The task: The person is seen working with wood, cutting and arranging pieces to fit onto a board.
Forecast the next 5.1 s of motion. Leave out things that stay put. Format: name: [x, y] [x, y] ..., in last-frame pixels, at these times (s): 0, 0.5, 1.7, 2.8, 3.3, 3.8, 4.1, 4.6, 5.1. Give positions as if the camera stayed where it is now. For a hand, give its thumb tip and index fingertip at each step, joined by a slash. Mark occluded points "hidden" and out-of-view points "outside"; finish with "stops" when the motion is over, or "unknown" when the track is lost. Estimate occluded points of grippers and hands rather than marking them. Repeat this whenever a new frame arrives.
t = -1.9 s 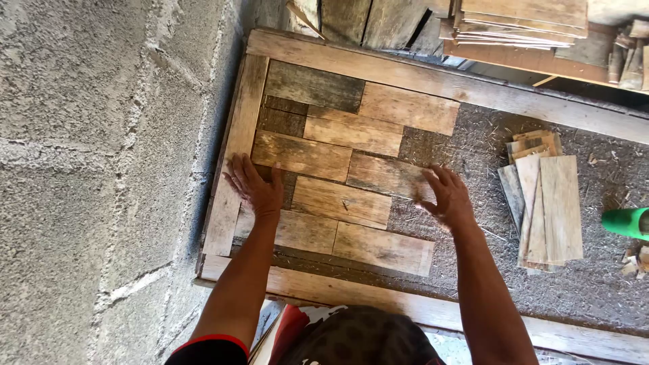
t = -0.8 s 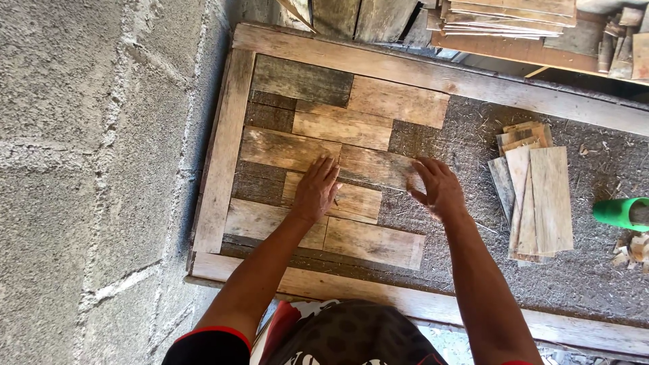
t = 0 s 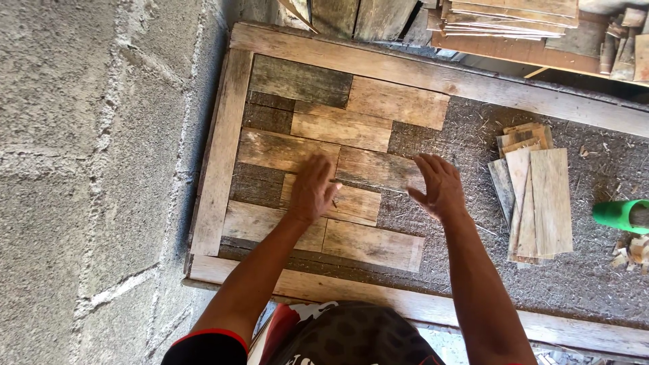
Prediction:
left hand: [338, 184]/[332, 158] [311, 139]/[291, 116] [309, 140]/[284, 110] [332, 181]/[334, 163] [331, 183]/[335, 165] [331, 182]/[333, 163] [319, 146]/[308, 122] [313, 141]/[292, 116] [311, 141]/[291, 115]
right hand: [407, 191]/[416, 156] [393, 159]/[395, 132] [389, 159]/[396, 132] [402, 194]/[405, 161] [402, 195]/[405, 159] [398, 190]/[406, 154] [387, 169]/[391, 138] stops

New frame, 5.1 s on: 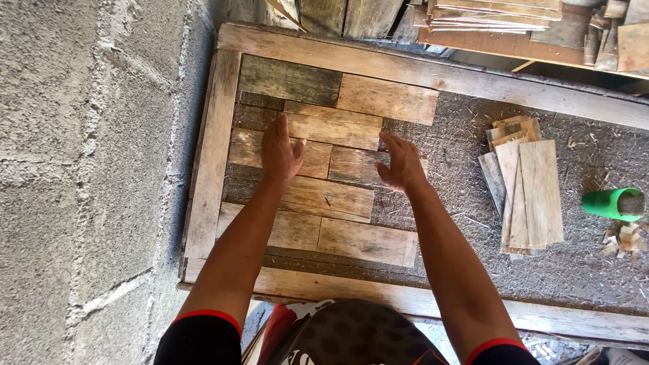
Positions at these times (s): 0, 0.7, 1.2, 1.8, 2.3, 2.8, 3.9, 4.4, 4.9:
left hand: [303, 140]/[282, 114] [323, 180]/[330, 167] [324, 180]/[329, 168] [398, 283]/[390, 276] unknown
right hand: [378, 164]/[382, 133] [384, 192]/[391, 152] [385, 190]/[392, 154] [393, 195]/[410, 160] [412, 231]/[431, 207] [408, 250]/[422, 225] [373, 220]/[373, 200] stops

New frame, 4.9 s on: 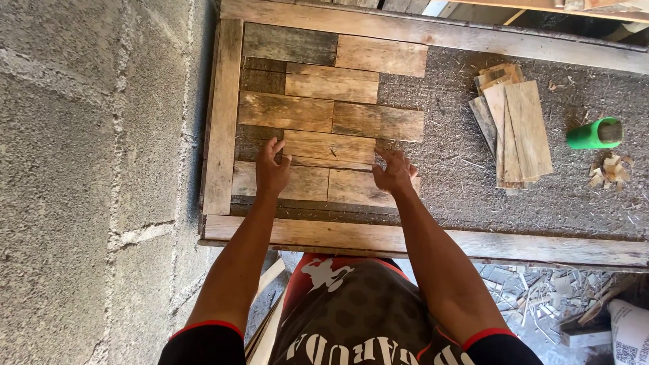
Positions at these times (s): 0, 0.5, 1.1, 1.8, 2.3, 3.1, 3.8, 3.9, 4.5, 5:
left hand: [289, 156]/[275, 138] [288, 155]/[271, 137] [338, 216]/[333, 195] [339, 217]/[333, 194] [341, 218]/[332, 193] [312, 204]/[298, 185] [275, 204]/[254, 193] [275, 204]/[253, 194] [274, 206]/[251, 195] [294, 224]/[291, 223]
right hand: [373, 168]/[375, 149] [375, 168]/[380, 150] [392, 211]/[394, 177] [391, 209]/[392, 177] [390, 204]/[392, 175] [398, 200]/[404, 166] [383, 200]/[373, 184] [361, 202]/[349, 185] [346, 213]/[326, 193] [380, 230]/[375, 224]

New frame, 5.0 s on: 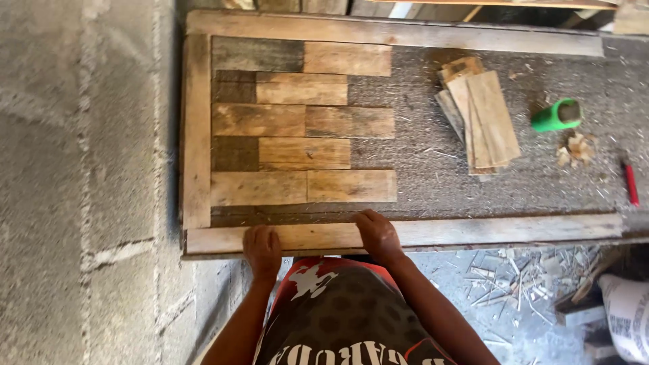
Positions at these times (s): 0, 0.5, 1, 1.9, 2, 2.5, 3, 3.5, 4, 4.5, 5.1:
green plastic cup: [557, 116] [557, 116] [557, 116] [530, 140] [528, 144] [517, 148] stops
small wood chip: hidden hidden hidden hidden hidden hidden hidden hidden [576, 162] [573, 167] [555, 156]
left hand: [273, 231]/[270, 230] [376, 225]/[374, 222] [464, 221]/[461, 214] [463, 215]/[461, 208] [470, 212]/[467, 205] [487, 204]/[484, 197] [510, 198]/[505, 190] [533, 190]/[530, 180] [565, 167]/[555, 176] [561, 167]/[554, 162] [558, 154]/[555, 142]
right hand: [358, 226]/[352, 221] [492, 196]/[495, 192] [546, 140]/[588, 115] [524, 152]/[563, 119] [522, 155]/[560, 122] [527, 158]/[576, 125] [549, 163]/[550, 158] [559, 159]/[555, 157] [584, 160]/[579, 161] [591, 166]/[589, 159] [559, 159]/[555, 163]

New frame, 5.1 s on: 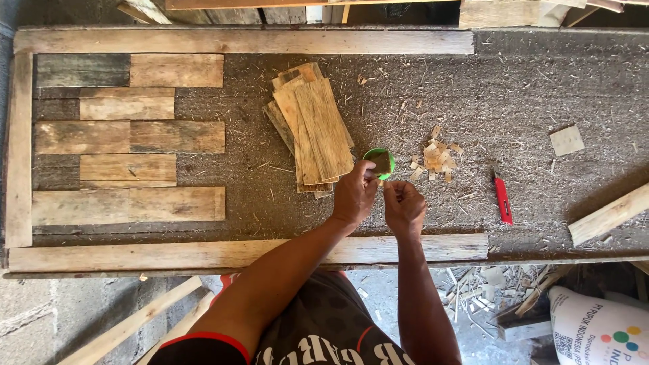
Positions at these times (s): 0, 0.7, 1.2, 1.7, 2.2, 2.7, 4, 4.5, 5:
small wood chip: [379, 179] [378, 167] [380, 166] [382, 168] [384, 172] [383, 170] [244, 193] [151, 191] [147, 194]
left hand: [377, 178]/[372, 165] [379, 165]/[351, 159] [382, 165]/[352, 174] [380, 163]/[355, 173] [379, 171]/[365, 156] [376, 170]/[362, 158] [243, 193]/[230, 189] [158, 225]/[143, 218] [162, 218]/[148, 207]
right hand: [387, 184]/[387, 187] [385, 169]/[387, 175] [386, 169]/[387, 175] [392, 175]/[393, 179] [394, 173]/[394, 178] [394, 167]/[401, 162] [247, 189]/[249, 187] [150, 188]/[155, 186] [143, 189]/[150, 187]

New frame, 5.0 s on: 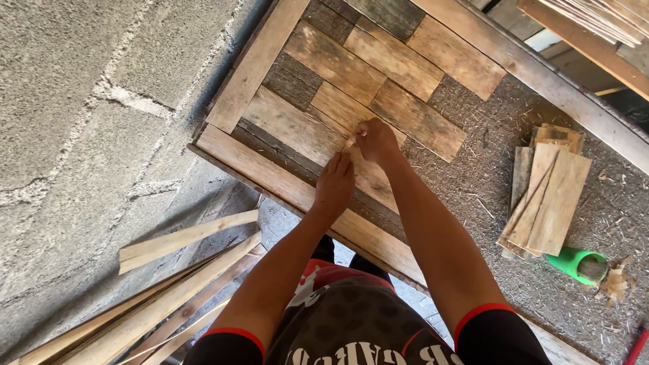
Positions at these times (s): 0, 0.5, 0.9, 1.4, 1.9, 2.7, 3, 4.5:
right hand: [352, 137]/[357, 138] [350, 134]/[355, 137] [350, 135]/[355, 136] [348, 134]/[354, 136] [346, 134]/[354, 135] [349, 128]/[361, 127] [348, 127]/[364, 127] [391, 197]/[415, 169]

